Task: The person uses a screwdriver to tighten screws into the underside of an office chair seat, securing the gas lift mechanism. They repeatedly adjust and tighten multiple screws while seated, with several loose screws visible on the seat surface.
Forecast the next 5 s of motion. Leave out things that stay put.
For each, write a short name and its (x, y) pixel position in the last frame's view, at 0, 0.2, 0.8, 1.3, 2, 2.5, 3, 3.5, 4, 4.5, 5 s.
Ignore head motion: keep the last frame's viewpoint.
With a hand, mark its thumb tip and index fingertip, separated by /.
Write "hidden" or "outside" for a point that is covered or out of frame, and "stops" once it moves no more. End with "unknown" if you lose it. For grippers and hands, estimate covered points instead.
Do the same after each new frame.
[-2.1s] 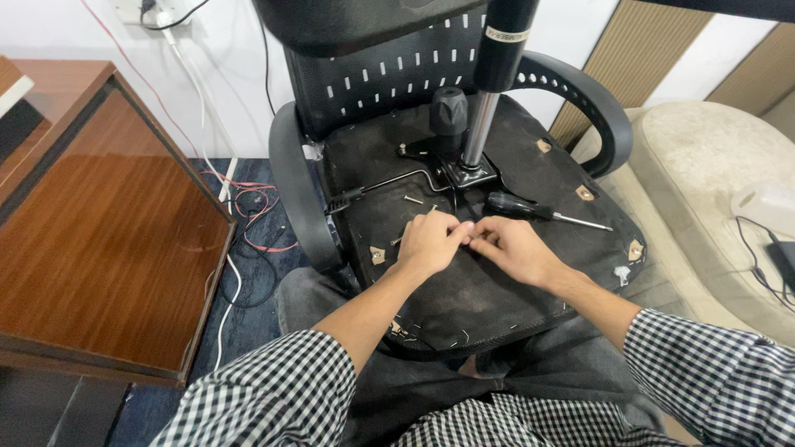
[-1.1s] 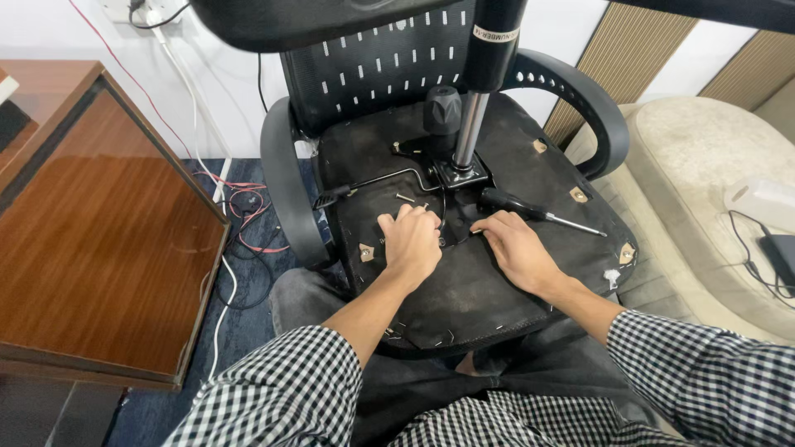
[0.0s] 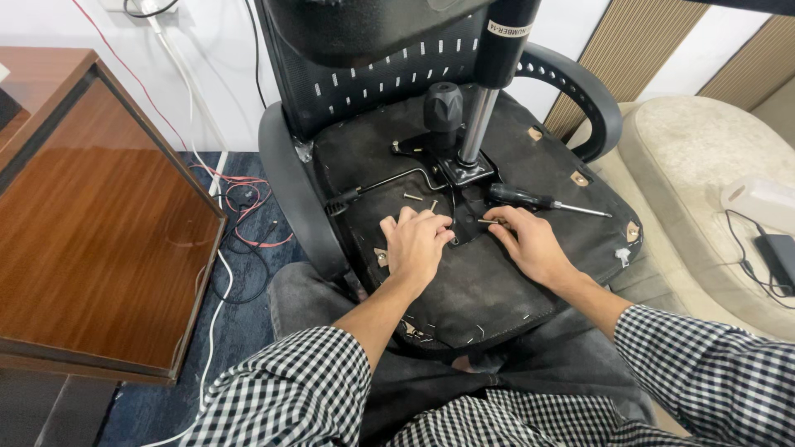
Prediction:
black-handled screwdriver: (544, 202) (544, 202) (544, 202) (544, 202) (544, 202) (539, 204) (513, 170) (516, 181) (515, 185) (512, 185) (483, 173)
silver screw: (487, 221) (485, 222) (460, 230) (458, 233) (457, 236) hidden hidden hidden (462, 239) (460, 237) hidden
left hand: (453, 234)/(450, 224) (454, 233)/(451, 225) (451, 240)/(455, 231) (454, 241)/(452, 227) (457, 244)/(454, 231) (455, 246)/(453, 244) (457, 242)/(458, 239) (458, 242)/(456, 239) (457, 242)/(454, 241) (457, 242)/(455, 239) (474, 213)/(466, 198)
right hand: (490, 229)/(489, 216) (489, 230)/(488, 216) (463, 232)/(462, 226) (454, 238)/(457, 229) (464, 232)/(461, 228) (534, 213)/(539, 199) (507, 176)/(504, 165) (506, 191)/(506, 177) (503, 194)/(504, 182) (503, 197)/(502, 182) (460, 190)/(473, 163)

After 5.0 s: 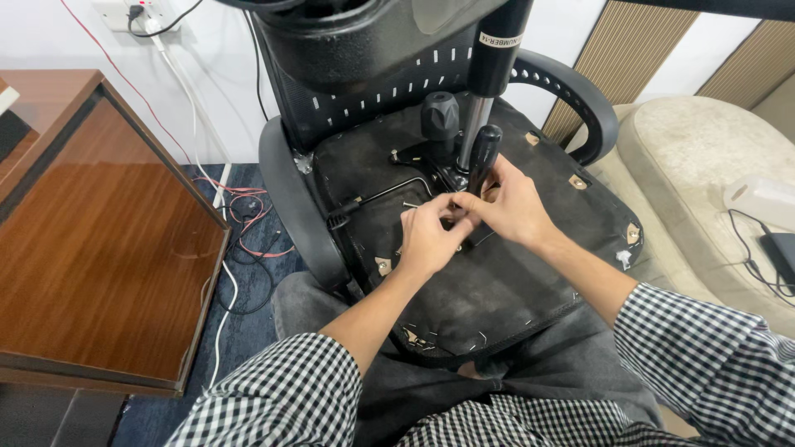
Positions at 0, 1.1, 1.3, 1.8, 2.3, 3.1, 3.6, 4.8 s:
black-handled screwdriver: (477, 181) (490, 183) (486, 183) (488, 186) (487, 190) (490, 190) (490, 194) (482, 191)
left hand: (472, 219)/(464, 204) (478, 203)/(480, 187) (489, 206)/(479, 180) (483, 209)/(485, 191) (474, 202)/(477, 190) (479, 211)/(477, 184) (481, 219)/(477, 196) (472, 218)/(469, 195)
right hand: (458, 197)/(470, 170) (490, 193)/(481, 165) (480, 194)/(483, 173) (484, 189)/(487, 159) (493, 196)/(480, 162) (483, 197)/(484, 174) (492, 208)/(479, 174) (479, 198)/(475, 175)

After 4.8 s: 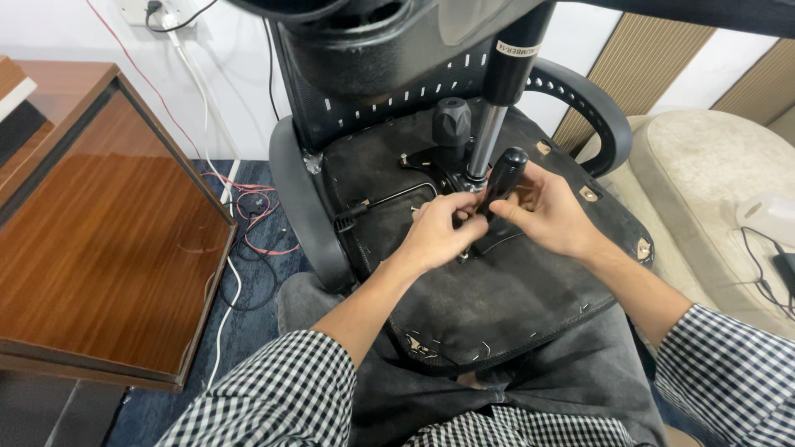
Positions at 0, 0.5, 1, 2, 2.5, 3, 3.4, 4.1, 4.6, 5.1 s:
left hand: (481, 225)/(480, 201) (489, 221)/(485, 194) (487, 216)/(483, 203) (483, 214)/(477, 193) (479, 208)/(476, 191) (489, 218)/(476, 201) (487, 219)/(476, 195) (486, 221)/(479, 201) (493, 226)/(484, 199) (490, 227)/(468, 191)

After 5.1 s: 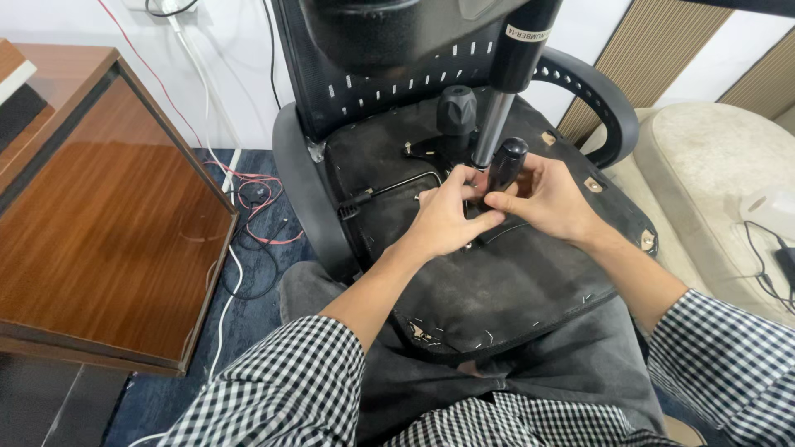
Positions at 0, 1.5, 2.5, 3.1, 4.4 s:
left hand: (497, 219)/(476, 182) (498, 222)/(485, 195) (493, 221)/(479, 194) (497, 214)/(485, 192) (481, 204)/(478, 177)

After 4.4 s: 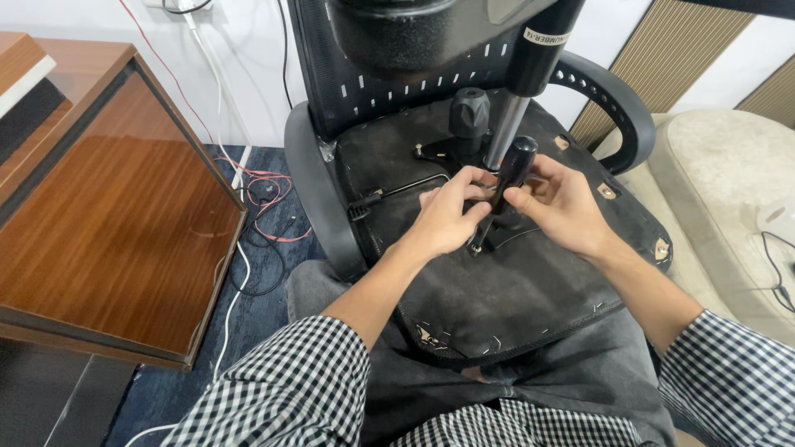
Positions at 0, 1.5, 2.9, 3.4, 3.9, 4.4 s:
left hand: (491, 206)/(489, 179) (502, 210)/(492, 188) (495, 204)/(486, 184) (497, 208)/(495, 190) (507, 215)/(496, 198) (505, 212)/(496, 193)

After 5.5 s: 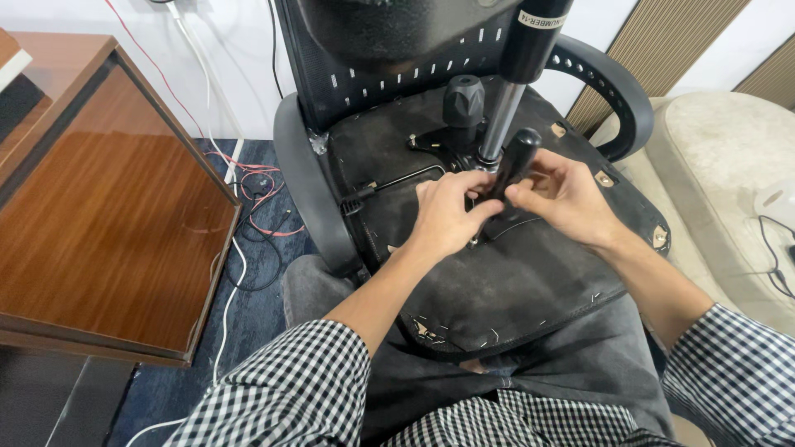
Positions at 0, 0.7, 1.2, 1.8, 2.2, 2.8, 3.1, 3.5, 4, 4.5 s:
right hand: (511, 193)/(502, 170) (507, 192)/(502, 157) (506, 188)/(506, 158) (513, 183)/(510, 151) (499, 191)/(500, 161) stops

